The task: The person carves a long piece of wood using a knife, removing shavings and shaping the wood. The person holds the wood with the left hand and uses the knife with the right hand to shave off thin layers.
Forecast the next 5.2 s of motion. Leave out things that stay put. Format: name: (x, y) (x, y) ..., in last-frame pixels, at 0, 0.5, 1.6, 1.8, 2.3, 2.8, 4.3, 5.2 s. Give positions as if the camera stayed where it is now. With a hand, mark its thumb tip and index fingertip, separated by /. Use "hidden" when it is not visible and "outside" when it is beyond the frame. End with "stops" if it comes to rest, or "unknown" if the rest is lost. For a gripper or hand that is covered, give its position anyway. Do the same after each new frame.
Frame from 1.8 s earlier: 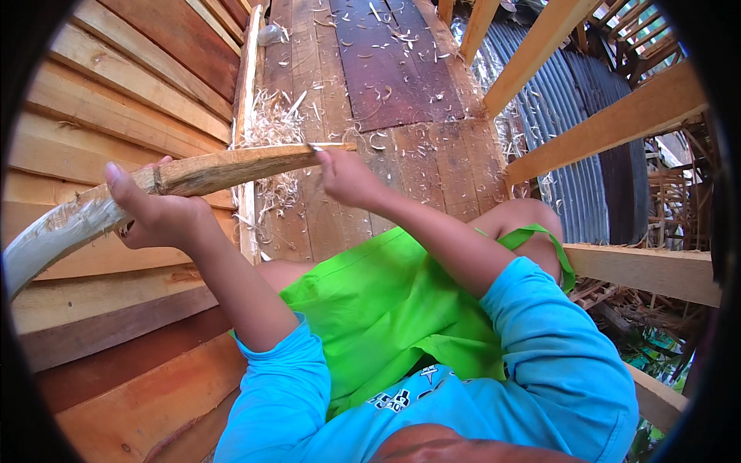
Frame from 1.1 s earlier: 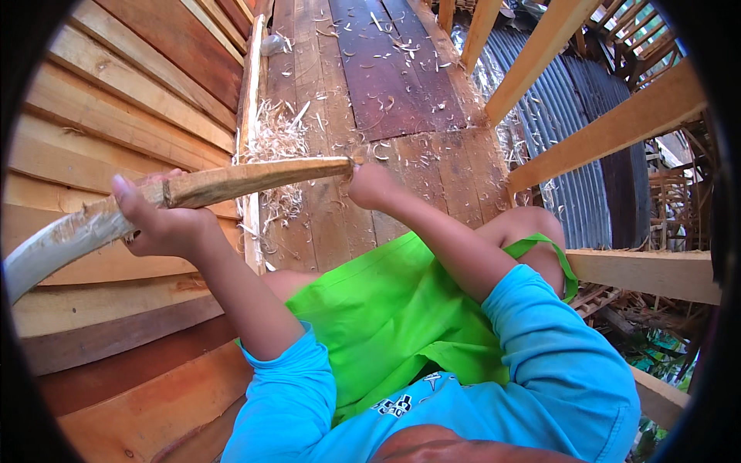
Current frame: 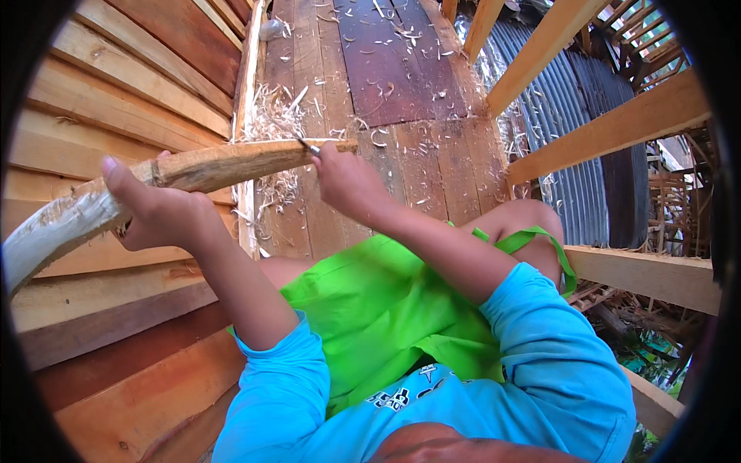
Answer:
long tapered piece of wood: (178, 171) (176, 170) (191, 161) (191, 170) (159, 200) (149, 219) (154, 229) (156, 228)
small carving knife: (310, 148) (315, 146) hidden hidden (378, 130) (360, 115) (400, 102) (377, 97)
long thin wood shaving: hidden hidden hidden hidden (394, 120) (394, 120) (418, 116) (421, 122)
left hand: (111, 162)/(115, 178) (108, 157)/(113, 171) (130, 135)/(126, 144) (123, 146)/(120, 152) (82, 197)/(90, 201) (69, 230)/(87, 224) (67, 254)/(95, 242) (73, 248)/(100, 237)
right hand: (328, 168)/(339, 170) (330, 169)/(338, 168) (387, 146)/(389, 143) (385, 143)/(389, 137) (382, 141)/(387, 150) (364, 121)/(381, 150) (398, 97)/(411, 126) (387, 110)/(398, 121)

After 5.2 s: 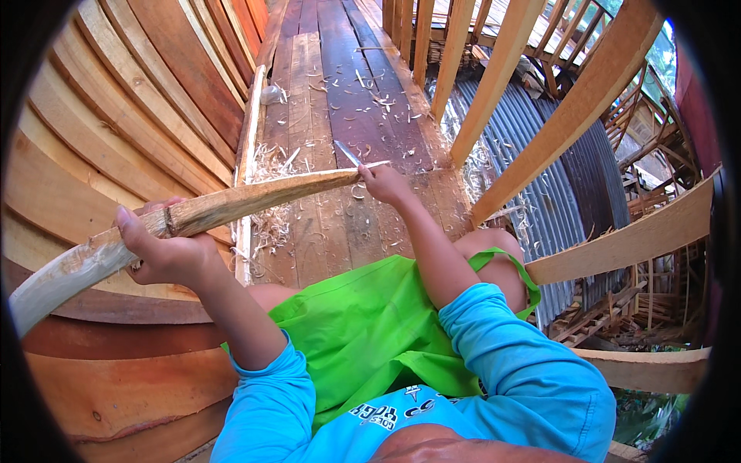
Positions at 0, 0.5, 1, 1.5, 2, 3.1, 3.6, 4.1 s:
long tapered piece of wood: (188, 216) (181, 219) (181, 220) (188, 213) (195, 215) (216, 212) (154, 257) (150, 256)
small carving knife: (352, 157) (364, 164) (352, 159) (365, 164) (370, 159) (389, 158) (386, 125) (326, 136)
long thin wood shaving: (375, 164) (380, 164) (385, 164) (373, 172) (361, 179) hidden hidden (348, 119)
left hand: (122, 208)/(140, 215) (111, 213)/(134, 216) (110, 214)/(128, 216) (118, 209)/(139, 209) (125, 209)/(146, 213) (128, 217)/(167, 222) (71, 281)/(103, 276) (80, 252)/(102, 254)
right hand: (359, 167)/(370, 178) (366, 164)/(379, 181) (358, 164)/(372, 189) (368, 161)/(378, 182) (372, 161)/(382, 178) (388, 150)/(394, 168) (386, 139)/(384, 157) (339, 147)/(347, 144)

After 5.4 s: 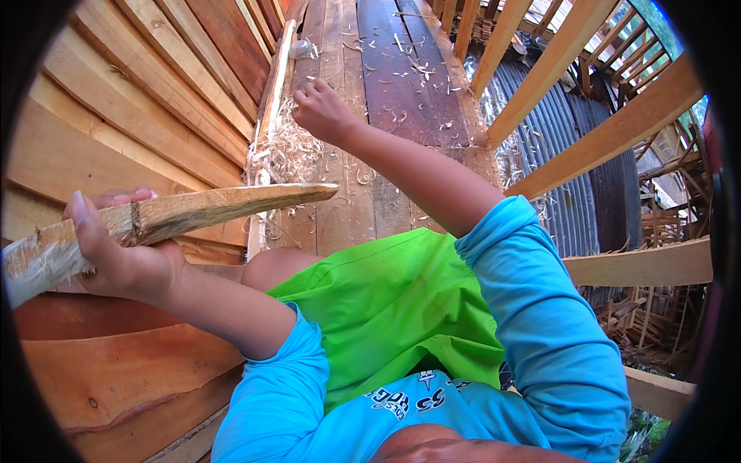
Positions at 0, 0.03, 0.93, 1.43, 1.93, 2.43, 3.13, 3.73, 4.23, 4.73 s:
long tapered piece of wood: (157, 219) (158, 219) (162, 204) (178, 188) (179, 191) (176, 188) (162, 209) (169, 205) (171, 206) (161, 213)
small carving knife: hidden hidden (433, 89) (427, 88) (432, 89) (401, 94) (374, 124) (380, 153) (390, 179) (434, 176)
left hand: (79, 199)/(105, 209) (80, 198)/(106, 208) (83, 185)/(110, 190) (104, 160)/(124, 165) (101, 166)/(125, 171) (112, 158)/(125, 163) (105, 172)/(108, 174) (98, 176)/(111, 182) (99, 177)/(110, 185) (89, 192)/(105, 190)
right hand: (305, 116)/(310, 116) (306, 115)/(310, 115) (438, 104)/(439, 98) (433, 102)/(430, 97) (429, 103)/(433, 103) (407, 121)/(409, 117) (374, 155)/(379, 143) (382, 174)/(386, 154) (384, 207)/(389, 210) (407, 204)/(415, 202)

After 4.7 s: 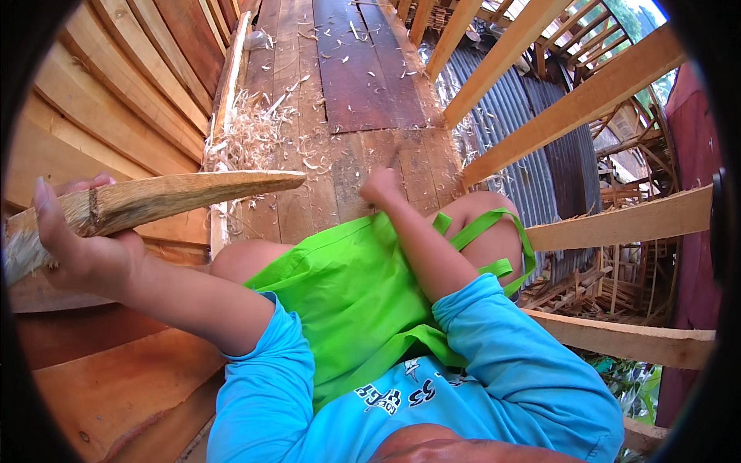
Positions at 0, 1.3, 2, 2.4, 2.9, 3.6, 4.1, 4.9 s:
long tapered piece of wood: (123, 206) (121, 209) (118, 211) (113, 216) (111, 217) (107, 223) (106, 220) (111, 212)
small carving knife: (393, 159) (366, 194) (340, 177) (332, 179) (323, 183) (306, 159) (313, 146) (326, 125)
left hand: (49, 187)/(65, 185) (43, 192)/(65, 190) (38, 199)/(61, 198) (35, 208)/(60, 208) (32, 207)/(58, 210) (35, 214)/(54, 219) (30, 214)/(58, 214) (38, 201)/(62, 207)
right hand: (367, 188)/(374, 186) (345, 232)/(354, 216) (320, 214)/(343, 180) (313, 235)/(327, 192) (312, 225)/(320, 195) (312, 186)/(313, 175) (307, 183)/(311, 172) (324, 145)/(328, 140)

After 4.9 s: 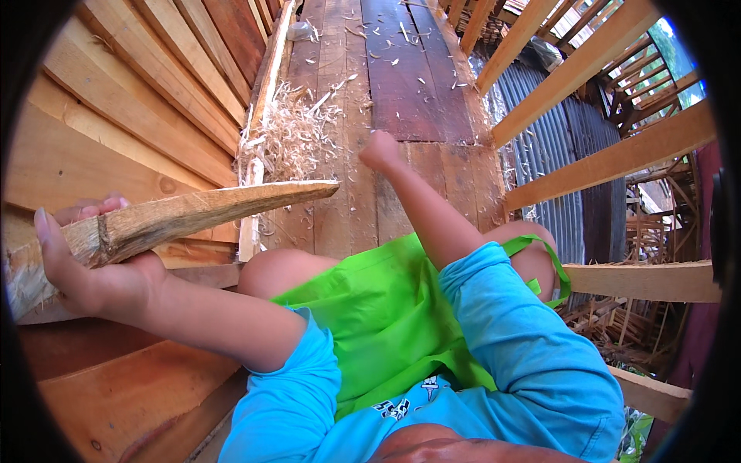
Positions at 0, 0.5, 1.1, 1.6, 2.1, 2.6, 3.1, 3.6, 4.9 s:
long tapered piece of wood: (134, 229) (136, 222) (139, 222) (141, 215) (140, 217) (140, 216) (143, 218) (142, 222) (163, 201)
small carving knife: (370, 130) (379, 111) (346, 123) (325, 120) (340, 95) (346, 99) (353, 116) (384, 130) (437, 109)
left hand: (44, 217)/(74, 221) (47, 211)/(79, 213) (55, 205)/(82, 211) (57, 197)/(87, 205) (57, 200)/(87, 209) (56, 202)/(87, 209) (58, 200)/(89, 206) (57, 203)/(86, 207) (77, 165)/(94, 180)
right hand: (367, 151)/(371, 145) (362, 142)/(372, 137) (350, 143)/(353, 147) (335, 138)/(337, 139) (347, 108)/(347, 105) (358, 121)/(354, 117) (362, 133)/(364, 129) (375, 155)/(384, 146) (419, 134)/(424, 133)

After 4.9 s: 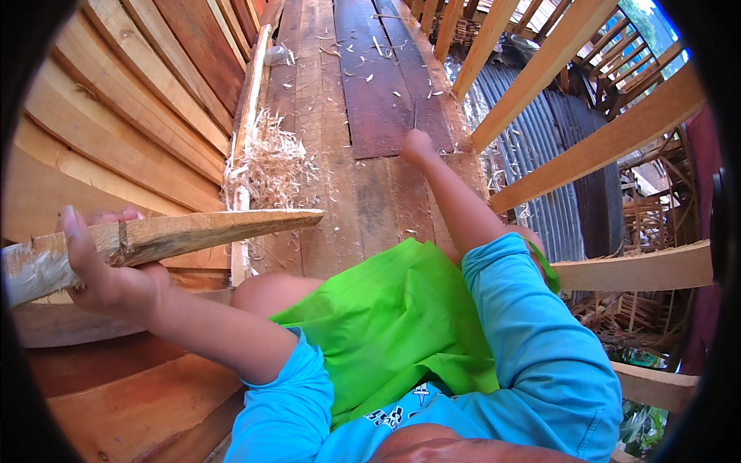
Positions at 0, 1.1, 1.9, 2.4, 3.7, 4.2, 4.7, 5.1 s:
long tapered piece of wood: (148, 238) (153, 218) (150, 220) (150, 218) (151, 216) (138, 242) (131, 259) (126, 271)
small carving knife: (415, 120) (359, 103) (333, 94) (334, 87) (323, 112) (330, 159) (304, 188) (323, 182)
left hand: (73, 212)/(89, 223) (73, 197)/(103, 207) (74, 197)/(101, 211) (75, 197)/(104, 205) (80, 187)/(106, 206) (70, 222)/(92, 231) (63, 239)/(75, 248) (57, 254)/(70, 261)
right hand: (399, 147)/(404, 146) (367, 106)/(368, 106) (333, 107)/(335, 105) (335, 102)/(339, 106) (330, 131)/(333, 131) (335, 188)/(342, 193) (307, 214)/(310, 216) (317, 209)/(325, 189)

